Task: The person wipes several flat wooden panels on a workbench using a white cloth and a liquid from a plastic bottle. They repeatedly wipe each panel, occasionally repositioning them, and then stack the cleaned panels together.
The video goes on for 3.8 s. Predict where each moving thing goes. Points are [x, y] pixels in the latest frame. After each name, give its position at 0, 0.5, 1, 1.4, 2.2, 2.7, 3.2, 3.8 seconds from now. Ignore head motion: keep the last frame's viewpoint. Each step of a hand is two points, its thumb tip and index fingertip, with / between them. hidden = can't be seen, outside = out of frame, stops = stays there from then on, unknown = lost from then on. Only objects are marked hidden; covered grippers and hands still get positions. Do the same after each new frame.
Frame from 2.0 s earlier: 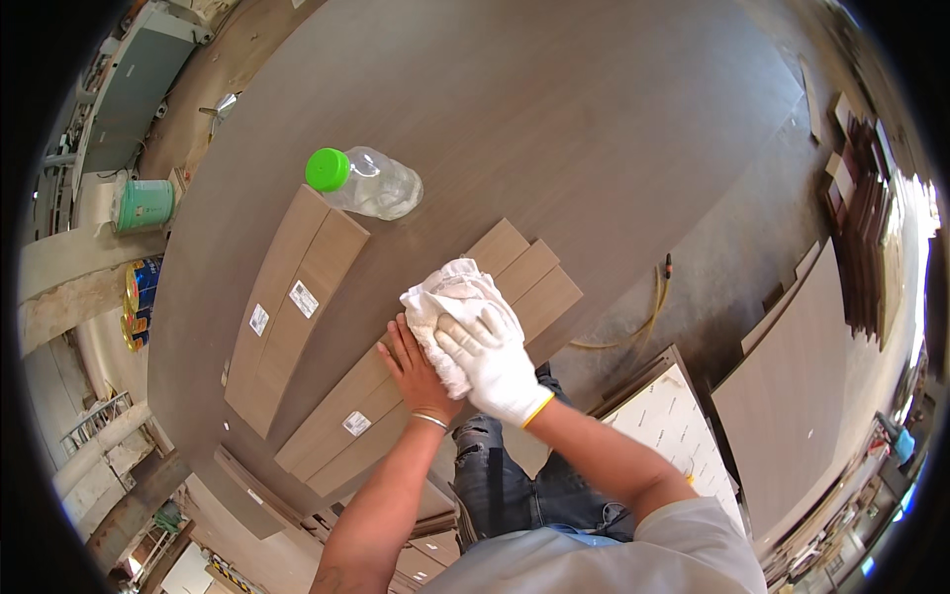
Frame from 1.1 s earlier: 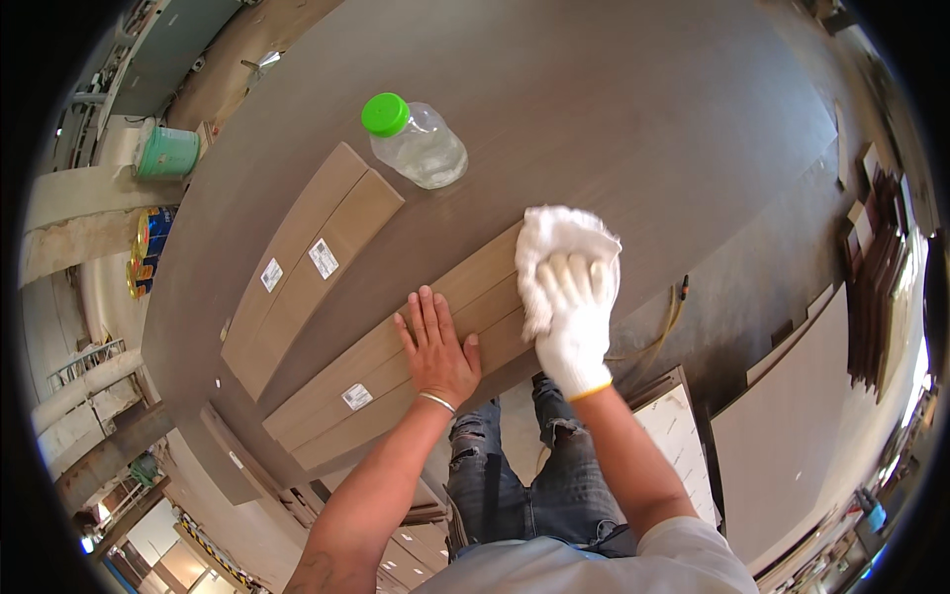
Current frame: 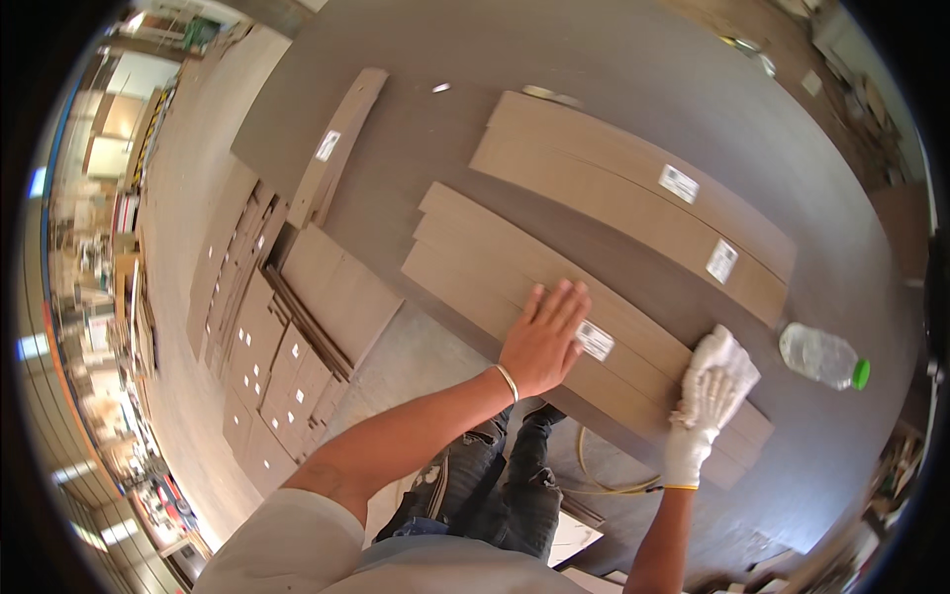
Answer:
white cloth: [718, 374] [497, 202] [420, 256] [436, 231] [434, 272] [474, 217] [453, 174] [444, 299]
left hand: [587, 350]/[596, 305] [598, 362]/[603, 341] [609, 353]/[620, 297] [607, 345]/[618, 298] [602, 338]/[619, 297] [596, 342]/[613, 290] [598, 350]/[616, 291] [584, 326]/[606, 286]
right hand: [686, 407]/[697, 369] [495, 258]/[480, 213] [435, 289]/[413, 265] [444, 280]/[424, 262] [431, 303]/[417, 280] [477, 264]/[466, 224] [455, 227]/[443, 193] [465, 333]/[442, 321]

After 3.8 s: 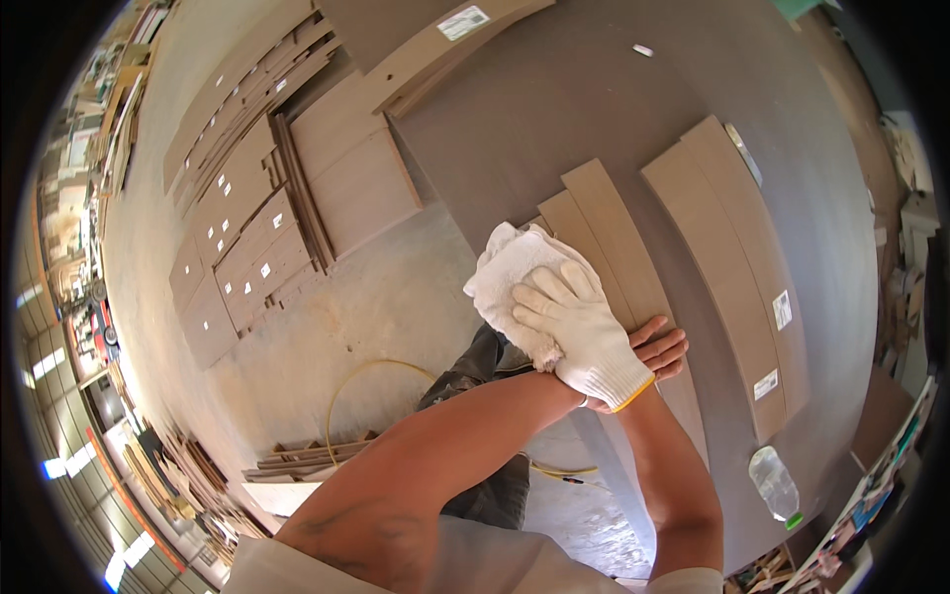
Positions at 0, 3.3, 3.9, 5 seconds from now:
white cloth: [527, 282] [616, 430] [589, 368] [545, 314]
left hand: [632, 364]/[675, 346] [597, 229]/[640, 209] [601, 234]/[643, 214] [606, 291]/[683, 271]
right hand: [534, 332]/[514, 307] [553, 367]/[597, 364] [539, 347]/[584, 346] [487, 322]/[529, 301]

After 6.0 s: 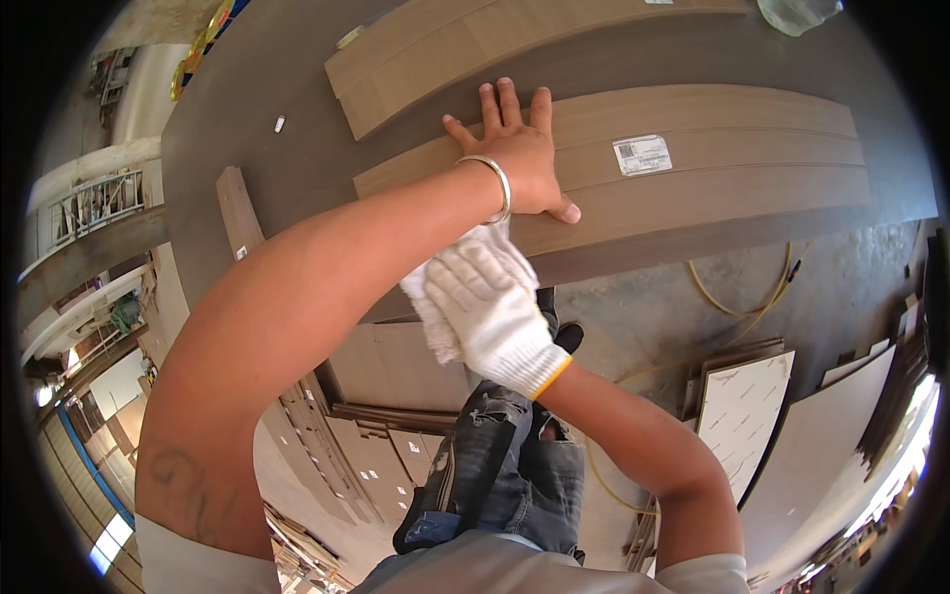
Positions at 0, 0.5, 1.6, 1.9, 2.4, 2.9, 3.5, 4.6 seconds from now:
white cloth: [465, 285] [466, 280] [408, 413] [718, 293] [589, 115] [585, 117] [592, 131] [592, 131]
small metal scraper blade: [353, 36] [353, 36] [353, 36] [353, 36] [353, 36] [353, 36] [436, 102] [512, 260]
left hand: [565, 217]/[531, 90] [562, 214]/[530, 92] [557, 210]/[543, 110] [473, 313]/[461, 260] [462, 335]/[441, 289] [350, 210]/[346, 180] [414, 136]/[412, 141] [545, 223]/[504, 95]
right hand: [447, 320]/[433, 273] [448, 320]/[427, 278] [456, 413]/[442, 406] [761, 332]/[764, 295] [593, 193]/[577, 121] [579, 206]/[577, 124] [539, 284]/[540, 233] [513, 280]/[520, 276]

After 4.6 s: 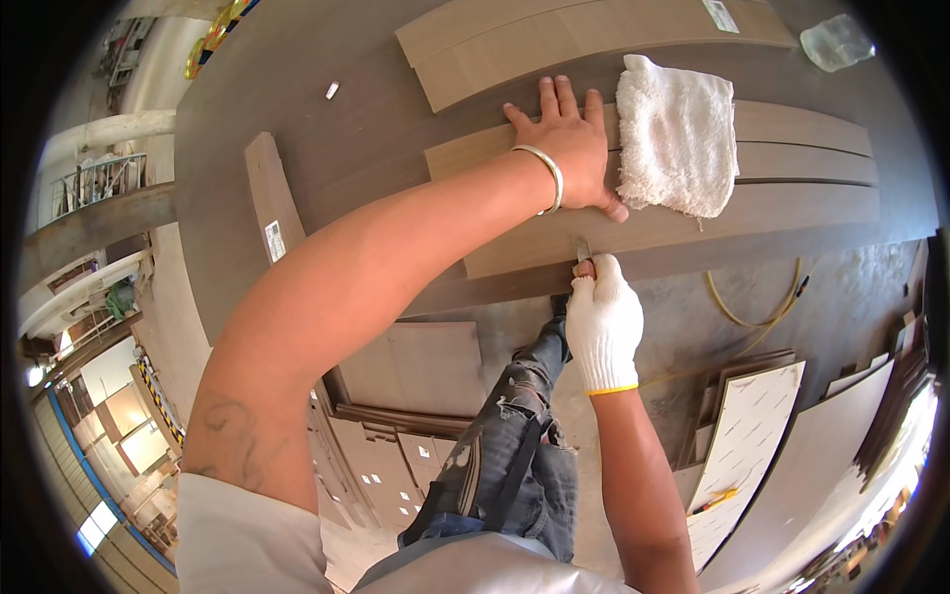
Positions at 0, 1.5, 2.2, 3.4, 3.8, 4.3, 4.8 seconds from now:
small metal scraper blade: [583, 252] [547, 254] [524, 258] [478, 341] [592, 374] [632, 359] [781, 256]
left hand: [617, 219]/[584, 91] [624, 206]/[587, 87] [623, 214]/[584, 93] [624, 203]/[593, 89] [489, 300]/[483, 247] [500, 320]/[492, 265] [492, 325]/[495, 278]
right hand: [582, 274]/[586, 270] [534, 273]/[551, 275] [517, 277]/[534, 278] [485, 352]/[494, 350] [589, 383]/[584, 388] [615, 365]/[616, 364] [769, 275]/[761, 275]

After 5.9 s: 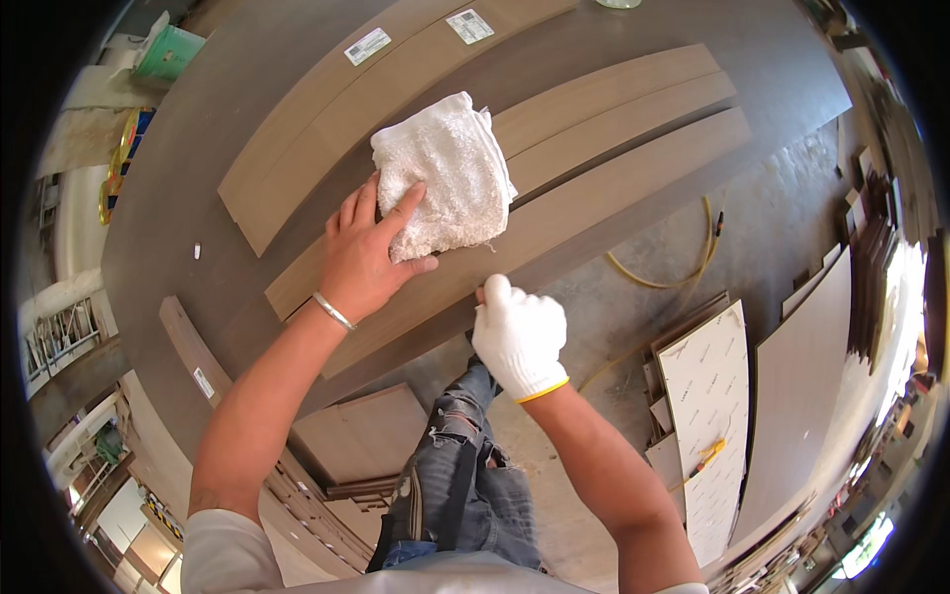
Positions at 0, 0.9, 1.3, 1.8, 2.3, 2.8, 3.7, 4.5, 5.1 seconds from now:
small metal scraper blade: [482, 285] [391, 328] [497, 269] [459, 287] hidden hidden [427, 295] [361, 366] [324, 409]
left hand: [427, 264]/[420, 185] [449, 251]/[437, 178] [454, 247]/[443, 174] [451, 245]/[440, 174] [454, 244]/[441, 172] [454, 243]/[441, 172] [452, 236]/[436, 167] [458, 236]/[443, 163] [316, 462]/[315, 453]
right hand: [482, 303]/[494, 303] [387, 353]/[401, 349] [495, 281]/[509, 287] [457, 303]/[469, 304] [388, 347]/[400, 343] [388, 345]/[401, 345] [408, 328]/[420, 327] [343, 385]/[359, 386] [308, 403]/[308, 384]

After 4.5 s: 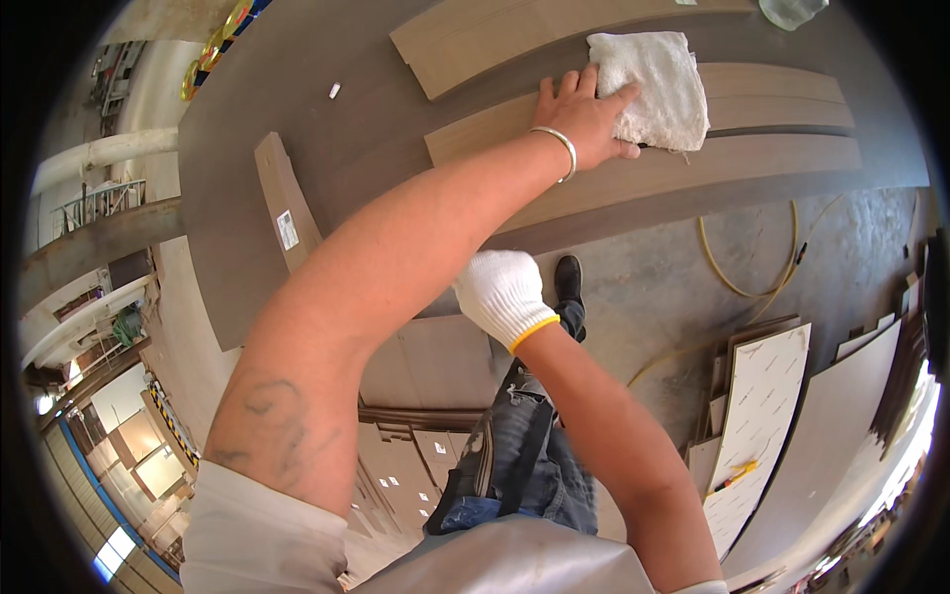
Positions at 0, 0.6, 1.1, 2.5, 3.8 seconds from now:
white cloth: [649, 91] [649, 91] [648, 81] [562, 213] [506, 229]
small metal scraper blade: [487, 258] [421, 299] [313, 153] stops
left hand: [636, 154]/[636, 88] [422, 340]/[426, 329] [483, 228]/[471, 239] [664, 174]/[694, 141] [650, 166]/[680, 152]
right hand: [462, 272]/[479, 278] [422, 277]/[420, 261] [611, 126]/[639, 70] [543, 264]/[545, 217] [511, 268]/[489, 236]

